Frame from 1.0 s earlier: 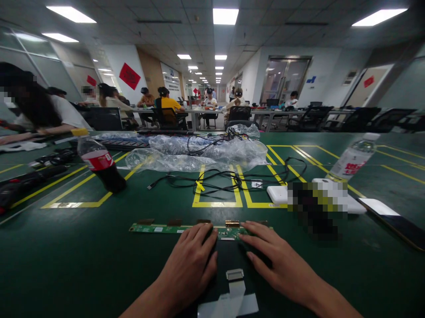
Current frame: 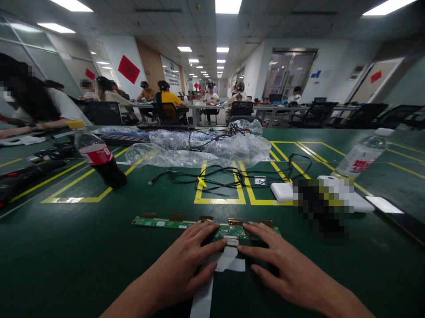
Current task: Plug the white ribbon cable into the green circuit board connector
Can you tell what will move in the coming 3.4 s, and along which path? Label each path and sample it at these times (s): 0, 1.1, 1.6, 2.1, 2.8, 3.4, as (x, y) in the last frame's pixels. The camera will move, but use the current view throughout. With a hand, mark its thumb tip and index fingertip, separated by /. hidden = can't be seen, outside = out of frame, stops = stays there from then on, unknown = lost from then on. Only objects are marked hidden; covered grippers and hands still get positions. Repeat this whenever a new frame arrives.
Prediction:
long green circuit board: (205, 227) (206, 227) (206, 226) (206, 226) (185, 227) (102, 223)
white ribbon cable: (220, 266) (221, 264) (221, 263) (221, 262) (198, 259) (113, 246)
left hand: (209, 263)/(228, 241) (207, 264)/(228, 244) (208, 265)/(228, 244) (210, 263)/(228, 244) (192, 254)/(205, 232) (114, 241)/(123, 222)
right hand: (255, 270)/(238, 246) (256, 272)/(237, 247) (255, 272)/(237, 245) (256, 267)/(237, 245) (262, 245)/(248, 233) (262, 243)/(250, 234)

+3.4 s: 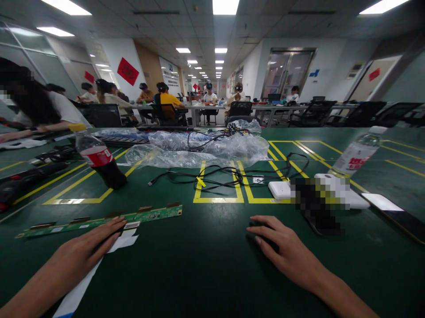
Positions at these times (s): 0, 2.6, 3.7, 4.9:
long green circuit board: (103, 223) (82, 226) (200, 227) (202, 225)
white ribbon cable: (114, 245) (215, 287) (215, 287) (218, 260)
left hand: (115, 240)/(124, 222) (99, 238)/(103, 220) (204, 249)/(221, 238) (207, 259)/(226, 240)
right hand: (258, 239)/(246, 231) (257, 240)/(245, 233) (251, 255)/(236, 235) (250, 261)/(231, 244)

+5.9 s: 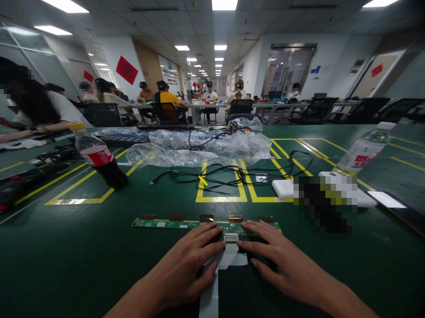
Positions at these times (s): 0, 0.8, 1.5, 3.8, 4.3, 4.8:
long green circuit board: (207, 226) (207, 227) (196, 228) (74, 226) (74, 226) (78, 227)
white ribbon cable: (222, 261) (223, 260) (215, 263) hidden (219, 295) (219, 295)
left hand: (210, 264)/(228, 246) (208, 266)/(228, 244) (209, 255)/(224, 237) unknown
right hand: (256, 263)/(237, 242) (256, 260)/(237, 242) (263, 242)/(247, 227) (262, 240)/(251, 236) stops

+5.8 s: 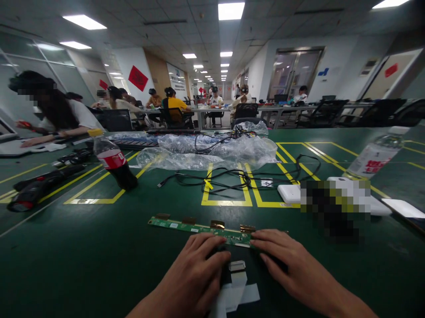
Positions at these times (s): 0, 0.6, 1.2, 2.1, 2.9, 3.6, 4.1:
long green circuit board: (214, 234) (217, 231) (212, 232) (214, 233) (215, 233) (180, 224) (124, 215)
white ribbon cable: (230, 297) (232, 273) (231, 271) (229, 269) (230, 269) (196, 249) (126, 238)
left hand: (213, 271)/(233, 258) (220, 275)/(240, 247) (226, 276)/(241, 246) (216, 273)/(235, 254) (217, 277)/(236, 252) (195, 241)/(200, 226) (133, 224)/(136, 216)
right hand: (262, 257)/(247, 244) (264, 270)/(242, 249) (260, 274)/(240, 247) (263, 266)/(244, 255) (262, 266)/(244, 252) (266, 253)/(251, 244) (266, 250)/(252, 244)

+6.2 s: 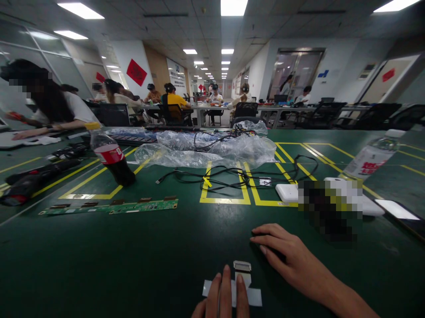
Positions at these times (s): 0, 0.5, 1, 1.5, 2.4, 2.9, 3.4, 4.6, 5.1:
long green circuit board: (112, 208) (112, 208) (122, 209) (195, 228) (213, 224) stops
white ribbon cable: hidden (226, 292) (226, 292) (226, 292) (234, 293) (228, 258) stops
right hand: (262, 247)/(249, 243) (262, 249)/(250, 244) (262, 247)/(249, 241) (267, 245)/(252, 239) (260, 253)/(245, 239) (260, 260)/(243, 239) stops

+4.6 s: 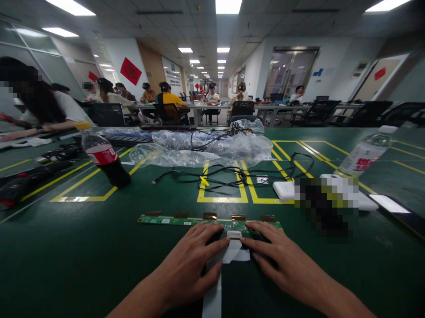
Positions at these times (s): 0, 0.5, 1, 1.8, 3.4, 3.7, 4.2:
long green circuit board: (210, 223) (209, 224) (209, 224) (151, 224) (109, 213) stops
white ribbon cable: (226, 256) (226, 256) (224, 258) (163, 249) (125, 232) stops
left hand: (215, 264)/(232, 242) (216, 263)/(232, 241) (214, 257)/(231, 243) (157, 247)/(168, 230) (120, 226)/(123, 212) (121, 228)/(122, 212) (117, 227)/(118, 213)
right hand: (257, 257)/(239, 238) (256, 257)/(239, 238) (260, 251)/(243, 236) (265, 238)/(254, 233) stops

